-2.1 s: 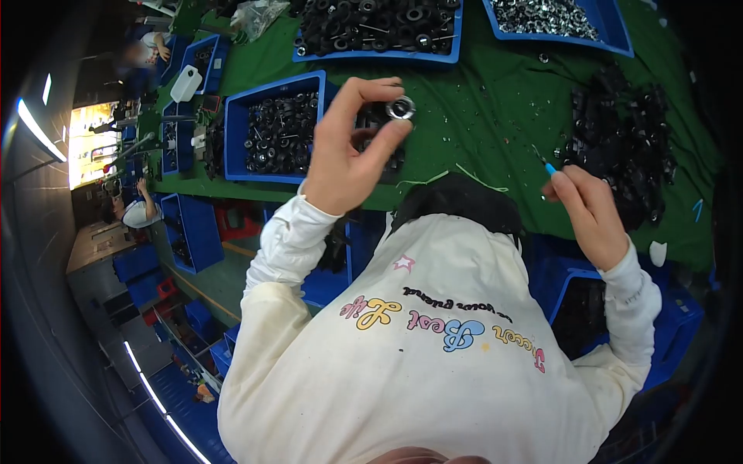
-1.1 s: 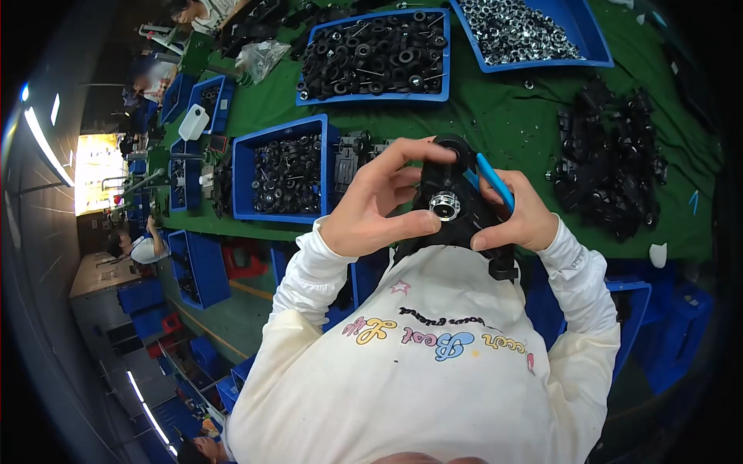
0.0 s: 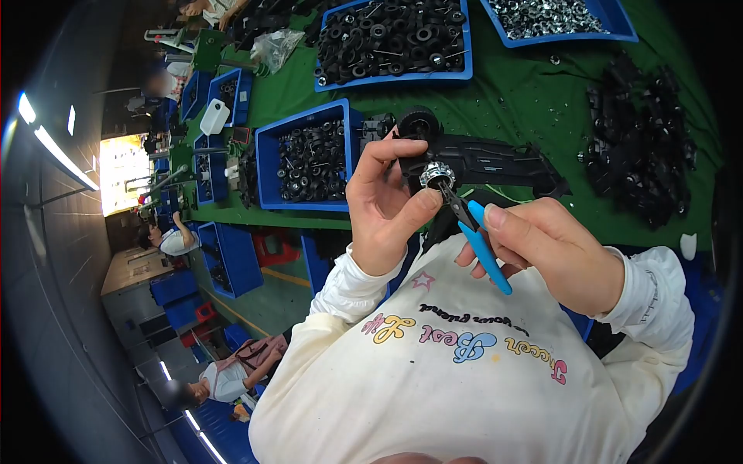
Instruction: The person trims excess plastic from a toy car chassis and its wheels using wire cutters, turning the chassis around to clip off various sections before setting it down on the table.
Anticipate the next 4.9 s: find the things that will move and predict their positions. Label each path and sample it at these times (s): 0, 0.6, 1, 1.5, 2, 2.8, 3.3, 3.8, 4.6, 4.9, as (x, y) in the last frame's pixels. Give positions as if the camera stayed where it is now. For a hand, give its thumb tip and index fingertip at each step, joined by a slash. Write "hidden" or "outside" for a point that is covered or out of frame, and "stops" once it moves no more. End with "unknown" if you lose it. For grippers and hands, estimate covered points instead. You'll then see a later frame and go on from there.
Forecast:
black toy car chassis with wheels: (476, 162) (467, 148) (453, 139) (458, 152) (459, 156) (421, 178) (422, 178) (424, 177) (413, 202) (399, 179)
blue-handled wire cutters: (476, 232) (486, 235) (486, 243) (495, 257) (501, 248) (472, 280) (482, 286) (482, 260) (473, 248) (457, 260)
left hand: (441, 198)/(419, 145) (451, 209)/(432, 162) (456, 217)/(442, 190) (462, 220)/(466, 206) (465, 220)/(470, 202) (452, 303)/(337, 192) (452, 297)/(335, 207) (458, 275)/(375, 166) (460, 257)/(412, 157) (439, 272)/(346, 150)
right hand: (487, 206)/(477, 269) (495, 202)/(486, 269) (491, 223)/(493, 266) (499, 228)/(502, 276) (502, 227)/(511, 270) (473, 288)/(498, 297) (471, 307)/(500, 298) (483, 273)/(504, 266) (492, 249)/(487, 254) (479, 263)/(466, 279)

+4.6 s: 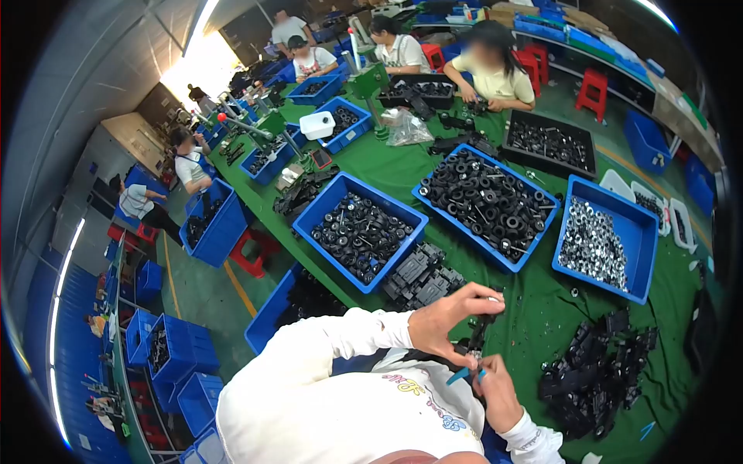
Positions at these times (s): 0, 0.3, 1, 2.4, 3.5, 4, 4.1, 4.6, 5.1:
black toy car chassis with wheels: (478, 325) (490, 310) (491, 318) (489, 333) (496, 328) (499, 326) (499, 326) (480, 343) (490, 339)
blue-handled wire cutters: (470, 371) (475, 368) (475, 385) (466, 397) (478, 392) (481, 392) (480, 391) (561, 322) (548, 330)
left hand: (474, 368)/(502, 304) (466, 368)/(487, 280) (456, 382)/(486, 314) (453, 390)/(511, 338) (459, 382)/(512, 319) (459, 381)/(512, 313) (460, 382)/(514, 314) (498, 285)/(517, 284) (507, 287)/(512, 290)
right hand: (485, 376)/(473, 380) (491, 374)/(469, 383) (491, 387)/(475, 404) (482, 391)/(456, 414) (490, 380)/(476, 414) (489, 367)/(496, 406) (485, 368)/(495, 405) (529, 331)/(545, 318) (530, 315)/(534, 332)

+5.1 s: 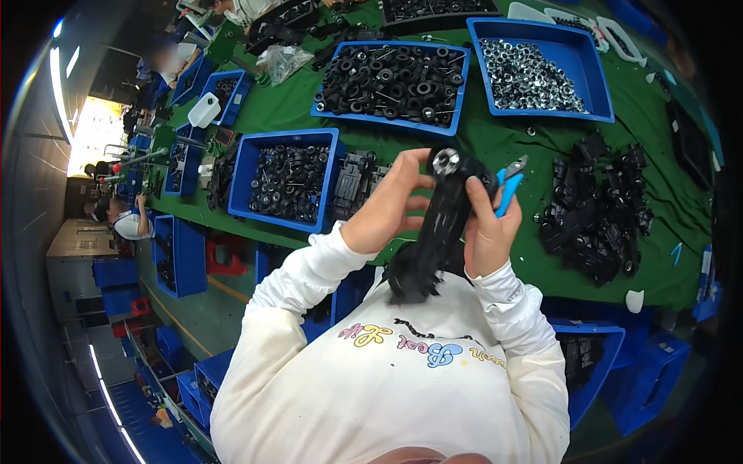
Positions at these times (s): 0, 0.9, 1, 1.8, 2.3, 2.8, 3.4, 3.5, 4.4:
black toy car chassis with wheels: (439, 226) (371, 260) (366, 254) (332, 230) (328, 234) (329, 255) (329, 257) (330, 249) (338, 275)
blue-handled wire cutters: (507, 186) (481, 224) (478, 224) (447, 266) (452, 269) (457, 274) (458, 272) (458, 268) (453, 253)
left hand: (420, 157)/(438, 157) (415, 230)/(440, 176) (421, 268)/(442, 176) (410, 259)/(415, 201) (411, 258)/(417, 206) (405, 264)/(426, 223) (405, 260)/(429, 223) (408, 259)/(429, 220) (408, 259)/(427, 217)
right hand: (474, 177)/(492, 195) (446, 252)/(448, 227) (444, 254)/(446, 231) (458, 266)/(473, 288) (464, 241)/(461, 301) (466, 246)/(463, 306) (465, 241)/(463, 310) (464, 241)/(466, 309) (459, 247)/(476, 286)

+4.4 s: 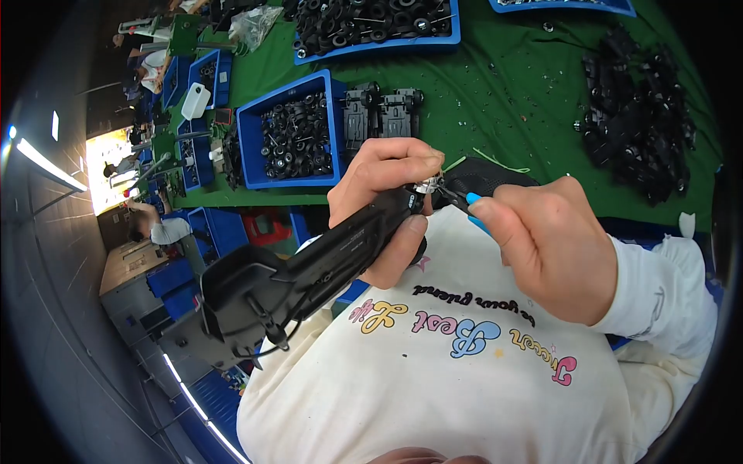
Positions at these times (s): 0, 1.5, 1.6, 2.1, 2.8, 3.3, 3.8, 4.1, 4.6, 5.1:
black toy car chassis with wheels: (325, 264) (372, 283) (372, 282) (374, 287) (375, 289) (374, 294) (371, 297) (383, 289) (407, 279) (314, 145)
blue-handled wire cutters: (476, 206) (481, 237) (480, 237) (476, 219) (479, 245) (476, 224) (475, 246) (481, 260) (513, 216) (535, 178)
left hand: (418, 219)/(429, 160) (430, 201)/(389, 135) (427, 200)/(385, 135) (435, 204)/(388, 137) (423, 207)/(386, 142) (430, 203)/(386, 137) (439, 207)/(380, 134) (435, 208)/(399, 136) (467, 195)/(446, 116) (442, 160)/(435, 84)
right hand: (480, 203)/(516, 246) (481, 206)/(505, 283) (483, 200)/(506, 292) (481, 232)/(519, 235) (477, 215)/(505, 284) (467, 238)/(506, 229) (470, 220)/(503, 272) (478, 196)/(508, 296) (510, 148)/(554, 227) (560, 151)/(533, 208)

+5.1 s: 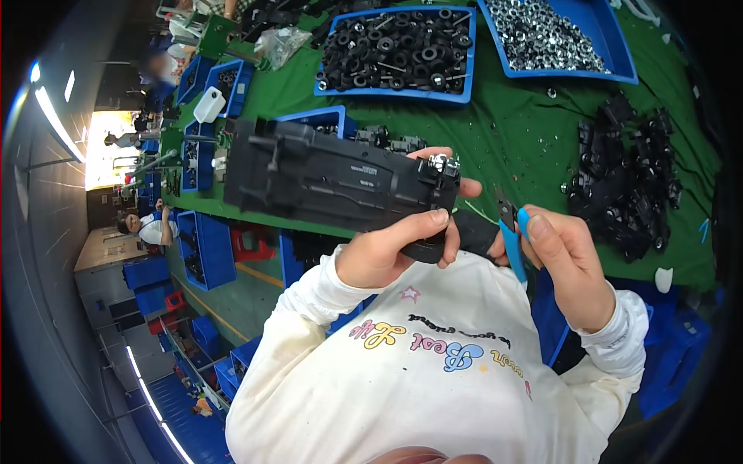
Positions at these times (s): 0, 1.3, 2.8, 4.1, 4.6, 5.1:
black toy car chassis with wheels: (342, 183) (340, 215) (341, 237) (358, 164) (359, 171) (339, 181)
blue-handled wire cutters: (513, 234) (477, 214) (475, 204) (490, 254) (480, 228) (475, 217)
left hand: (444, 213)/(446, 149) (460, 235)/(452, 167) (458, 223)/(446, 157) (400, 213)/(445, 157) (415, 224)/(456, 168) (444, 230)/(453, 165)
right hand: (534, 216)/(509, 257) (491, 220)/(492, 243) (474, 213)/(495, 233) (497, 231)/(490, 277) (487, 224)/(505, 264) (486, 222)/(516, 251)

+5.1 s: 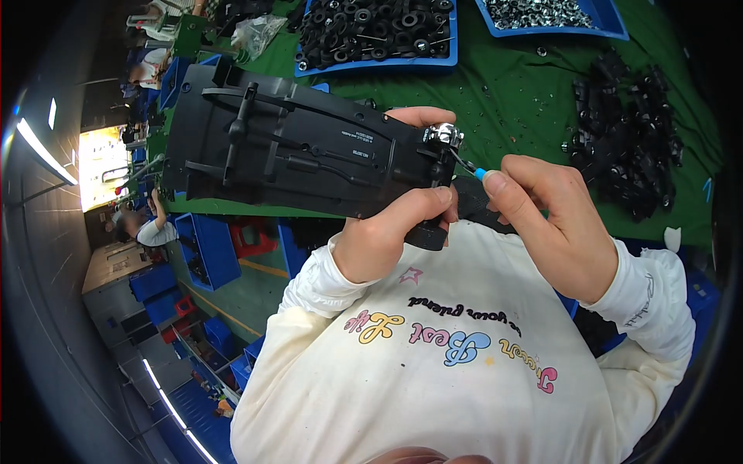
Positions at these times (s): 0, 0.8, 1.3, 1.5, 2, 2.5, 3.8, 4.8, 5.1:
black toy car chassis with wheels: (319, 148) (328, 197) (453, 233) (344, 140) (339, 147) (370, 226) (325, 144) (343, 165) (374, 196)
blue-handled wire cutters: (479, 174) (483, 167) (518, 192) (509, 178) (480, 163) (499, 196) (482, 184) (483, 176) (472, 165)
left hand: (445, 191)/(447, 118) (459, 180)/(449, 115) (457, 185)/(457, 138) (445, 169)/(442, 114) (456, 183)/(452, 126) (451, 179)/(449, 131) (457, 183)/(446, 120) (462, 181)/(453, 121) (458, 179)/(454, 122)
right hand: (493, 177)/(529, 210) (490, 169)/(522, 197) (496, 143)/(517, 203) (506, 141)/(511, 204) (492, 161)/(516, 202) (498, 150)/(501, 211) (488, 169)/(479, 212) (485, 150)/(475, 194) (478, 162)/(490, 194)

